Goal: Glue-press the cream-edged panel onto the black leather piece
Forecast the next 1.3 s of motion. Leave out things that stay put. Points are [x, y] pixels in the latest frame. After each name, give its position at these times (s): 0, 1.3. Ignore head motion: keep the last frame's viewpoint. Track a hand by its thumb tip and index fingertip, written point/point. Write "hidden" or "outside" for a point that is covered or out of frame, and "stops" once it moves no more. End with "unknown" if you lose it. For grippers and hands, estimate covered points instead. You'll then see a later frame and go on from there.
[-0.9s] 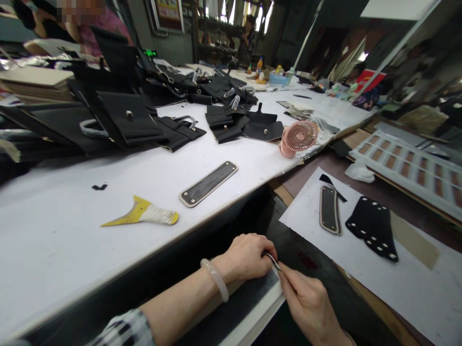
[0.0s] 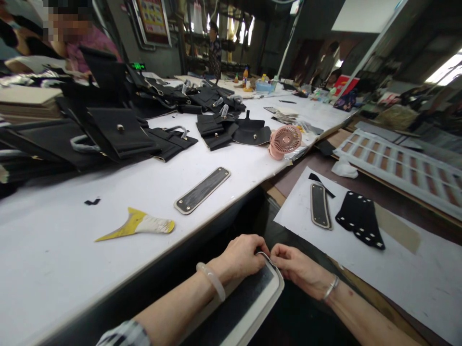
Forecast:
left hand: [263, 259]/[268, 259] [236, 271]/[248, 249]
right hand: [270, 256]/[275, 262] [259, 262]/[253, 262]

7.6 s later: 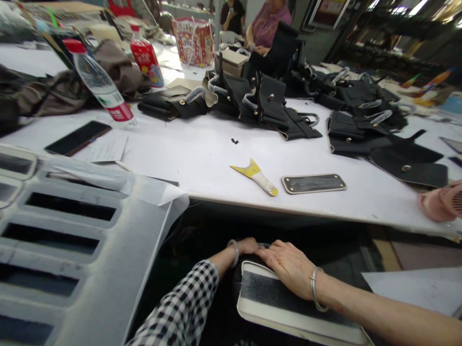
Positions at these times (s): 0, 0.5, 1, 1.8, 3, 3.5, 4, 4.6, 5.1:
black leather bag piece with cream-edged panel: [296, 306] [293, 299] [300, 308] [303, 309] [295, 293] [297, 293] [281, 283] [301, 306] [301, 300]
right hand: [259, 251]/[260, 268] [254, 262]/[239, 255] [264, 269]/[247, 252] [294, 278]/[278, 264] unknown

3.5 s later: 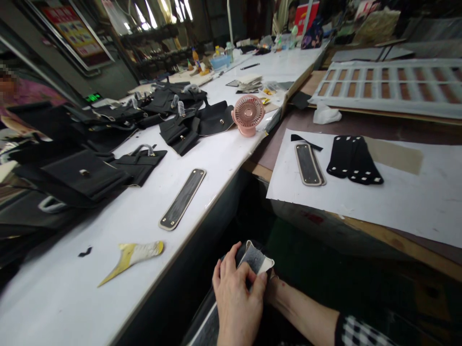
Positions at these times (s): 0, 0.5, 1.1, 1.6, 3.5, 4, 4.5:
black leather bag piece with cream-edged panel: [224, 308] [217, 313] [222, 325] [222, 317] [224, 316] [228, 305] [226, 312]
left hand: [258, 275]/[255, 287] [258, 274]/[257, 285] [251, 294]/[251, 294] [239, 317]/[245, 326] unknown

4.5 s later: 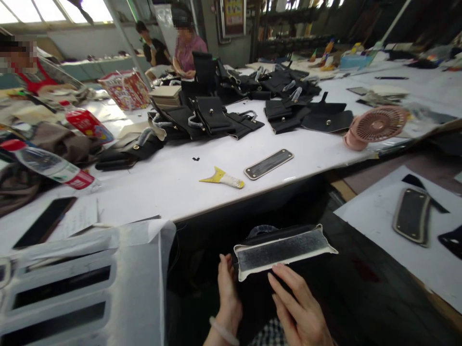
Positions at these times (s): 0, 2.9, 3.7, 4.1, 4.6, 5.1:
black leather bag piece with cream-edged panel: [283, 252] [293, 248] [297, 248] [297, 249] [298, 247] [293, 246]
yellow forked scraper with taped handle: [222, 179] hidden [344, 279] [337, 281] [332, 280] [321, 270]
left hand: [222, 250]/[228, 247] [328, 251]/[344, 256] [335, 252]/[348, 245] [332, 251]/[349, 243] [329, 244]/[353, 241] [328, 238]/[351, 235]

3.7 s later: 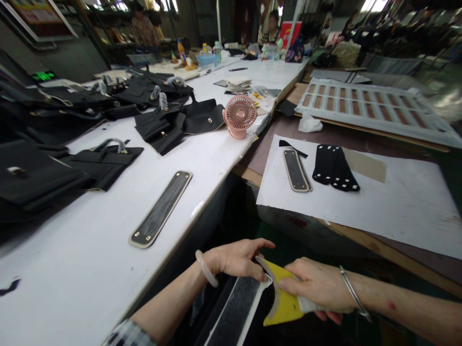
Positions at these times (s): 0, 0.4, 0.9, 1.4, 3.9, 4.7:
black leather bag piece with cream-edged panel: [235, 315] [236, 313] [236, 310] [227, 326] [230, 334] [234, 316]
yellow forked scraper with taped handle: [289, 300] [285, 302] [280, 305] [269, 303] [242, 247] [250, 248]
left hand: [268, 284]/[276, 247] [266, 283]/[275, 243] [260, 275]/[276, 240] [255, 273]/[271, 240] [241, 266]/[246, 287] [236, 267]/[216, 237]
right hand: [282, 284]/[289, 296] [278, 286]/[284, 300] [273, 288]/[279, 307] [263, 282]/[262, 311] [236, 249]/[245, 253] [230, 246]/[246, 235]

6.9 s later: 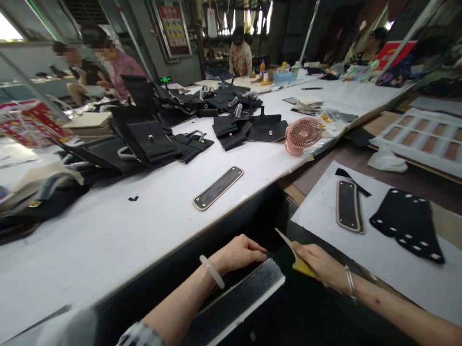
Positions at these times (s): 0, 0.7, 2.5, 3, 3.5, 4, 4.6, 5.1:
black leather bag piece with cream-edged panel: [237, 304] [238, 304] [239, 297] [238, 302] [227, 312] [209, 328] [219, 329] [223, 327]
yellow forked scraper with taped handle: [300, 259] [271, 243] [174, 305] [179, 306] [181, 307] [183, 303] [194, 307] [208, 304]
left hand: [267, 259]/[270, 257] [264, 255]/[267, 261] [200, 283]/[209, 282] [194, 285]/[202, 282] unknown
right hand: [289, 243]/[297, 269] [262, 249]/[261, 250] outside/[172, 304] outside/[177, 304] [152, 343]/[179, 304] [151, 336]/[179, 304] [159, 331]/[190, 305] [177, 307]/[206, 297]

